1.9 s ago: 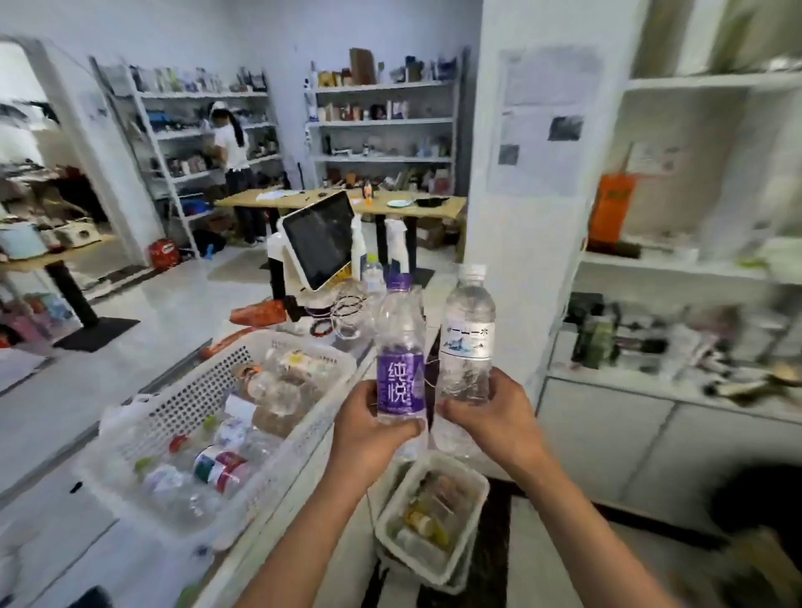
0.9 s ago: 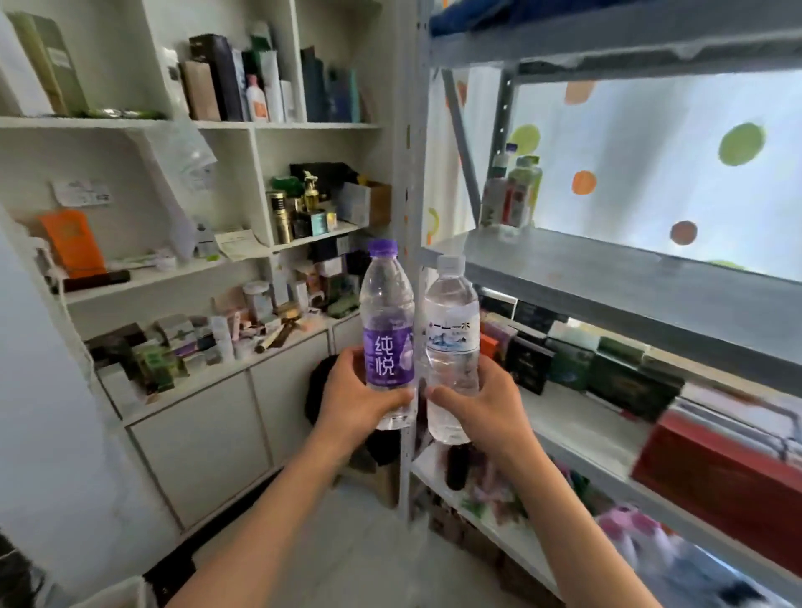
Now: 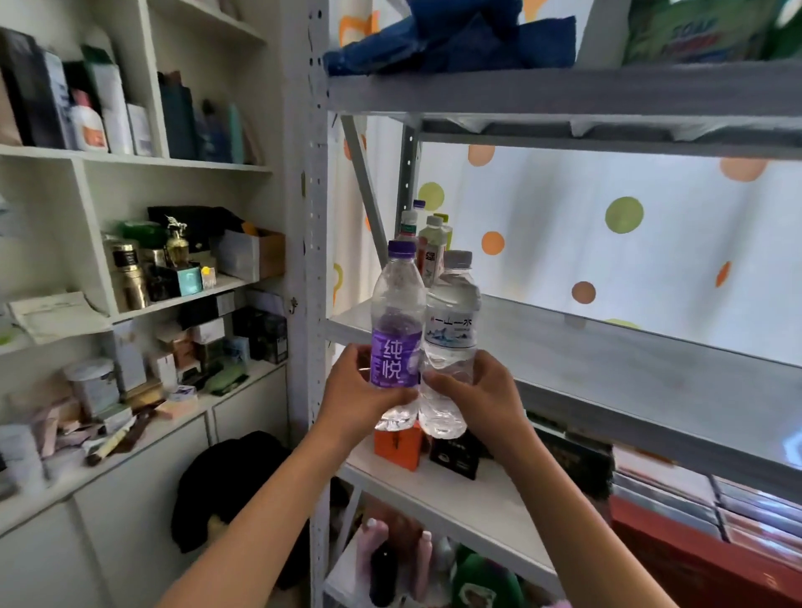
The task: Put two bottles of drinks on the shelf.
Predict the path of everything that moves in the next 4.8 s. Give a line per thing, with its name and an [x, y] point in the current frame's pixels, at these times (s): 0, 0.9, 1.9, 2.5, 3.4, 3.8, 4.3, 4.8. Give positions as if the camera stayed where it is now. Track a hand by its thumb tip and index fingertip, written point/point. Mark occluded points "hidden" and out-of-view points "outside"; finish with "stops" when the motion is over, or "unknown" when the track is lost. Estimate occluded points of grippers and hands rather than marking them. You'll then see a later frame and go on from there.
purple-label water bottle: [397, 336] [394, 240] [403, 242] [394, 244] hidden hidden hidden hidden
white-capped clear water bottle: [450, 343] [429, 242] [426, 248] [420, 250] hidden hidden hidden hidden
left hand: [420, 397]/[385, 352] [405, 272]/[390, 260] [410, 273]/[389, 260] [365, 344]/[364, 324] outside unknown
right hand: [424, 379]/[441, 359] [409, 265]/[425, 255] [404, 272]/[435, 264] [389, 338]/[394, 328] outside unknown

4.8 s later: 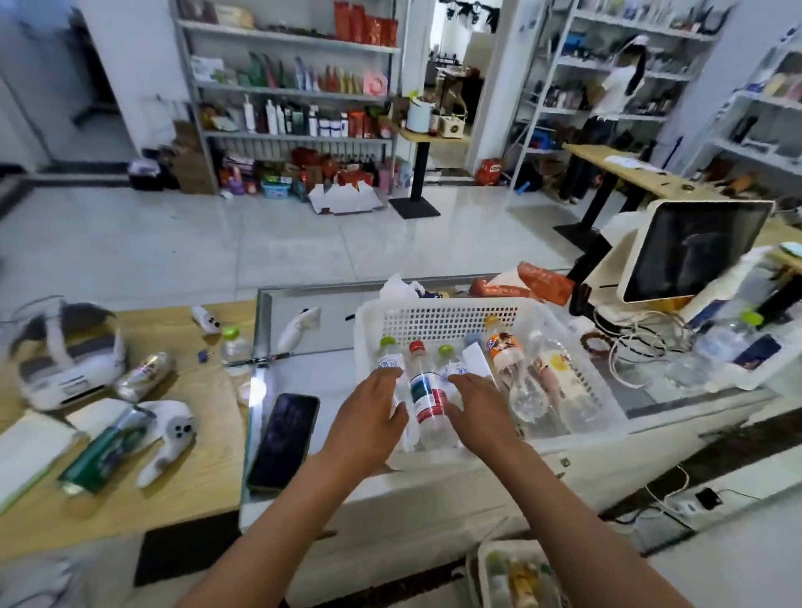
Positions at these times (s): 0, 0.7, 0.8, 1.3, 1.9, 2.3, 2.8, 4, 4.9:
green-capped water bottle: [391, 376] [395, 375] [395, 375] [398, 378] [421, 377] [461, 333] [551, 417] hidden hidden
green-capped water bottle: [454, 375] [459, 382] [459, 383] [464, 385] [471, 364] [513, 338] [616, 465] hidden hidden
left hand: [407, 398]/[402, 362] [417, 404]/[394, 394] [413, 403]/[385, 387] [418, 400]/[382, 384] [435, 402]/[403, 376] [475, 378]/[448, 336] [542, 481]/[543, 401] unknown
right hand: [447, 399]/[449, 376] [452, 398]/[463, 394] [453, 404]/[460, 401] [456, 408]/[465, 402] [466, 386]/[472, 382] [493, 367]/[505, 355] [557, 484]/[579, 477] unknown

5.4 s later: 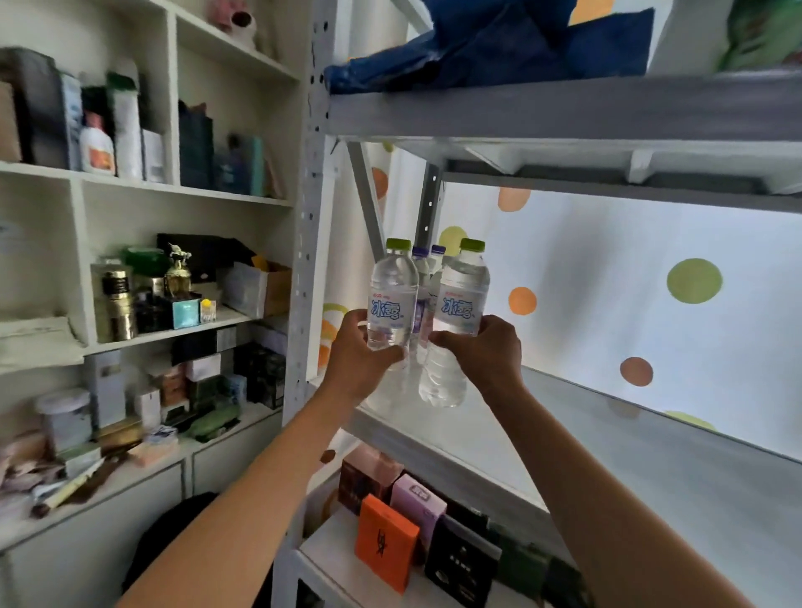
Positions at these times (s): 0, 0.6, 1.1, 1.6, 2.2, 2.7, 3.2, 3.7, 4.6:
green-capped water bottle: [456, 321] [439, 317] [433, 314] stops
left hand: [409, 349]/[377, 315] [418, 329]/[393, 307] [416, 322]/[394, 299] [395, 359]/[380, 332] outside/[89, 563] unknown
right hand: [431, 334]/[457, 327] [412, 330]/[437, 319] [412, 332]/[442, 322] [409, 359]/[432, 341] outside/[156, 565] unknown

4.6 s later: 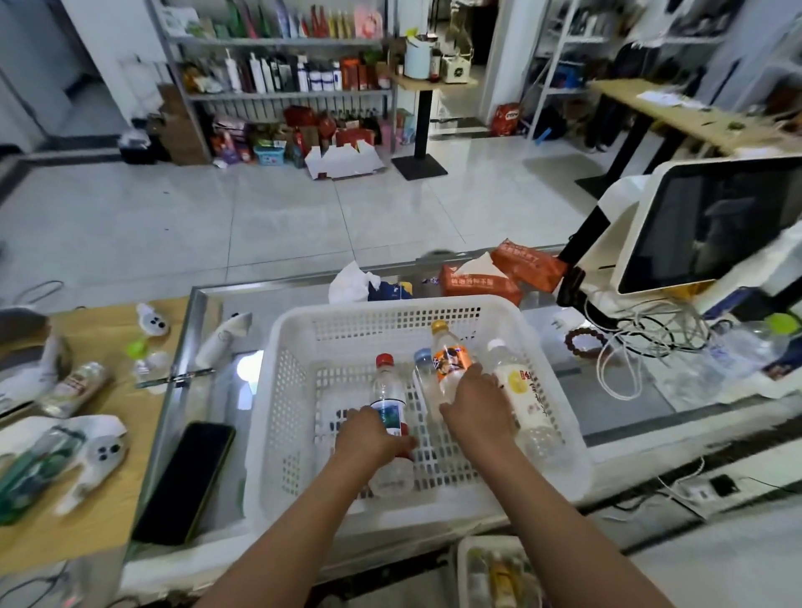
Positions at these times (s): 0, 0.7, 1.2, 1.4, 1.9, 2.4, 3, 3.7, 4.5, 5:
red-capped water bottle: [390, 420] [358, 412] [361, 392] [386, 367] [481, 435] hidden hidden hidden hidden hidden
orange-label Fanta bottle: [454, 370] [437, 383] [443, 379] [461, 379] [581, 505] hidden hidden hidden hidden hidden
left hand: [418, 438]/[393, 432] [385, 447]/[346, 414] [383, 425]/[366, 410] [399, 414]/[384, 372] [468, 531]/[468, 418] unknown
right hand: [449, 403]/[479, 370] [415, 398]/[444, 389] [415, 394]/[434, 382] [421, 389]/[448, 380] [507, 514]/[584, 523] unknown

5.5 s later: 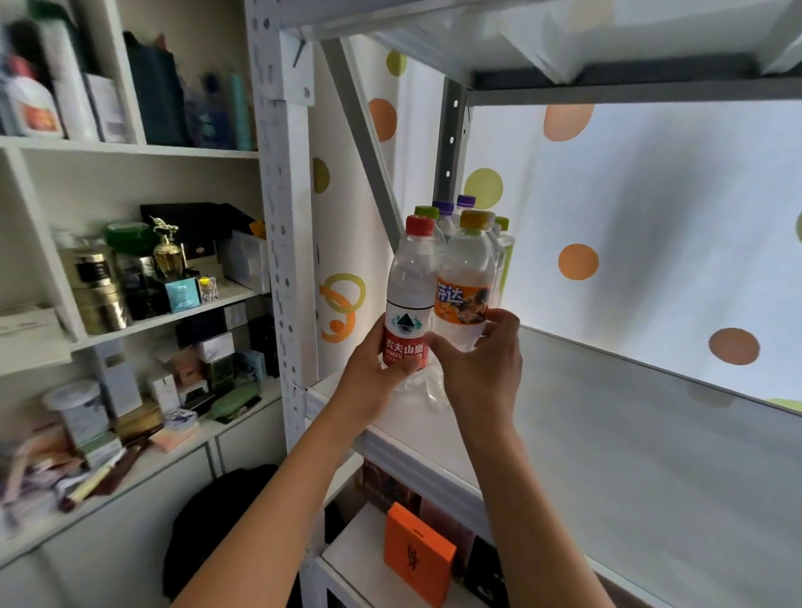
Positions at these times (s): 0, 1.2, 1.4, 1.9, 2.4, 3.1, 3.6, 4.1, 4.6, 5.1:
left hand: [425, 355]/[402, 314] outside outside unknown
right hand: [425, 330]/[481, 310] outside/[81, 564] outside unknown

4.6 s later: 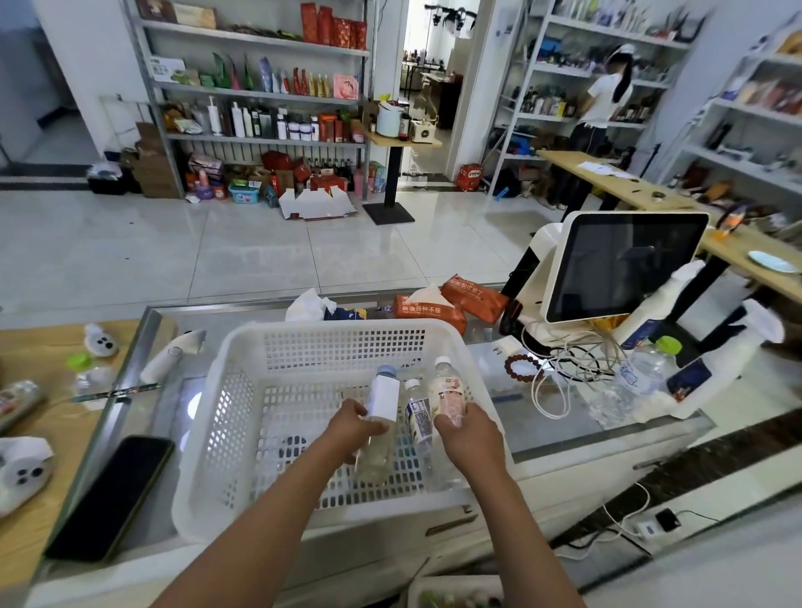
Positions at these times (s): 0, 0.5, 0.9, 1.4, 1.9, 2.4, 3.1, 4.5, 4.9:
blue-capped white tea bottle: [378, 421] [373, 420] [363, 393] [402, 369] [553, 430] hidden hidden hidden hidden
yellow-label honey pomelo bottle: [447, 411] [447, 409] [447, 410] [466, 396] [631, 519] hidden hidden hidden hidden
left hand: [387, 428]/[367, 418] [389, 441]/[362, 420] [374, 426]/[341, 397] [403, 403]/[380, 371] [543, 494]/[525, 414] unknown
right hand: [437, 415]/[452, 415] [425, 422]/[453, 415] [416, 414]/[458, 416] [432, 403]/[460, 409] [566, 510]/[617, 526] unknown

